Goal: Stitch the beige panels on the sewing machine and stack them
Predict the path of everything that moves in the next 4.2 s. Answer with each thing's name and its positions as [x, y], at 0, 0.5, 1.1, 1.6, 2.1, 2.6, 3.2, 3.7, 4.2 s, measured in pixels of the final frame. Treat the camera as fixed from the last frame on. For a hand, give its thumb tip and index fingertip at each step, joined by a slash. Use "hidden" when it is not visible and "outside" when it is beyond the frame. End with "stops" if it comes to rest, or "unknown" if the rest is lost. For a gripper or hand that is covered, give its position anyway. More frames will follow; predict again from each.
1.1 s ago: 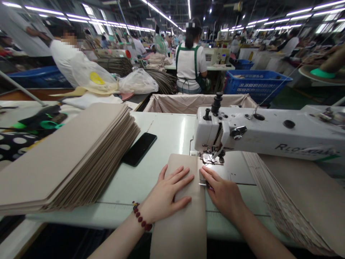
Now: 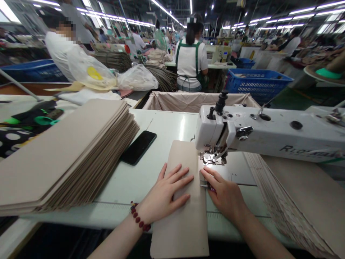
beige fabric panel: [182, 186] [183, 166] [183, 152] [184, 143] [185, 135] [185, 135] [185, 137] [159, 194] [178, 202]
thread snips: [208, 187] [208, 187] [209, 188] [210, 188] [210, 188] [210, 188] [210, 186] [232, 201] [245, 258]
left hand: [188, 195]/[194, 177] [188, 195]/[195, 178] [188, 197]/[195, 178] [193, 188]/[199, 168] [196, 175]/[198, 156] [196, 175]/[199, 156] [194, 170]/[192, 153] [147, 198]/[162, 182] [169, 201]/[185, 192]
right hand: [213, 187]/[201, 170] [213, 186]/[201, 171] [213, 187]/[202, 170] [213, 186]/[202, 171] [213, 186]/[203, 172] [213, 186]/[203, 172] [211, 187]/[203, 173] [230, 201]/[223, 195] outside

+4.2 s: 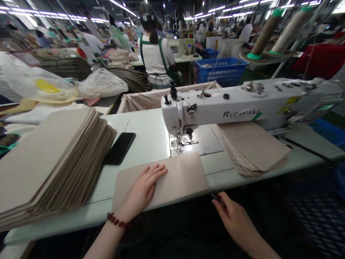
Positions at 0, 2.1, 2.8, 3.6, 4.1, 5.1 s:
beige fabric panel: [164, 181] [254, 146] stops
beige fabric panel: [38, 151] [184, 190] [171, 187] [172, 182] [171, 180] [167, 161]
thread snips: [217, 199] hidden [187, 164] stops
left hand: [155, 181]/[167, 170] [188, 197]/[192, 175] [173, 175]/[174, 157] [172, 171]/[175, 153] stops
right hand: [216, 201]/[217, 203] [173, 235]/[169, 219] [189, 164]/[177, 155] stops

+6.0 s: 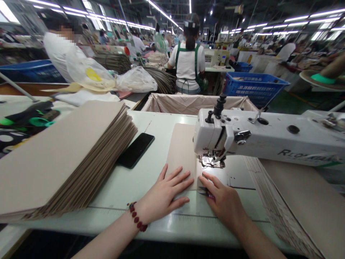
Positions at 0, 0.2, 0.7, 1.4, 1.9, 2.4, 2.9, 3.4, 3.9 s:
beige fabric panel: [182, 153] [182, 149] [183, 139] [184, 138] [184, 138] [183, 137] [157, 181] [177, 209] [177, 209]
thread snips: [208, 194] [208, 194] [209, 194] [209, 193] [209, 193] [206, 191] [215, 202] outside [245, 253]
left hand: [188, 200]/[195, 180] [189, 199]/[196, 178] [193, 182]/[197, 164] [193, 178]/[197, 160] [193, 179]/[197, 160] [193, 177]/[192, 156] [155, 183]/[162, 169] [160, 213]/[181, 200] [163, 212]/[182, 200]
right hand: [210, 193]/[199, 177] [211, 193]/[200, 177] [212, 193]/[201, 178] [211, 193]/[200, 178] [210, 193]/[200, 179] [209, 193]/[201, 180] [217, 205]/[208, 193] outside outside

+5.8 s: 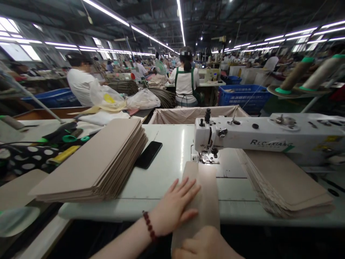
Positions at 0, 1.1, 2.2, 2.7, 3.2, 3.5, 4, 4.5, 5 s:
beige fabric panel: [198, 204] [188, 197] [187, 197] [187, 196] [187, 197] [187, 195] [187, 188] [186, 177] [186, 164]
thread snips: hidden [205, 182] [205, 172] stops
left hand: [192, 206]/[198, 182] [188, 193]/[191, 174] [184, 183]/[190, 171] [186, 183]/[191, 170] unknown

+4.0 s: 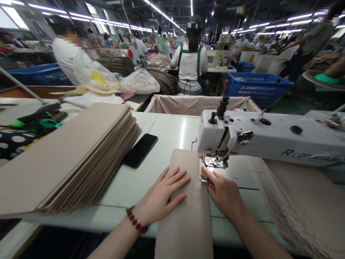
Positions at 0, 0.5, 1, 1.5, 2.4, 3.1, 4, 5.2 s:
beige fabric panel: [185, 198] [184, 183] [185, 166] [185, 152] [186, 137] hidden [181, 150] [176, 210]
thread snips: [208, 183] [208, 183] [208, 183] [208, 182] [209, 183] [209, 182] [209, 181] [235, 244]
right hand: [211, 182]/[203, 167] [211, 183]/[203, 167] [211, 183]/[203, 167] [210, 182]/[203, 167] [210, 183]/[203, 170] [211, 183]/[203, 170] [211, 183]/[204, 172] [236, 252]/[235, 255]

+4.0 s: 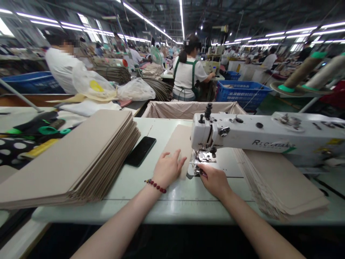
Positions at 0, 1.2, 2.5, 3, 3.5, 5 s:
beige fabric panel: [178, 147] [175, 197] hidden [282, 181] stops
beige fabric panel: [73, 153] [73, 153] [80, 150] [202, 209] [184, 206] [182, 196]
thread snips: [202, 173] [225, 220] hidden hidden [201, 192] [202, 181]
left hand: [185, 163]/[182, 153] [164, 197]/[177, 185] [70, 131]/[60, 137] [197, 215]/[203, 190] [177, 197]/[181, 179] [183, 181]/[189, 167]
right hand: [203, 174]/[198, 165] [225, 225]/[225, 229] unknown

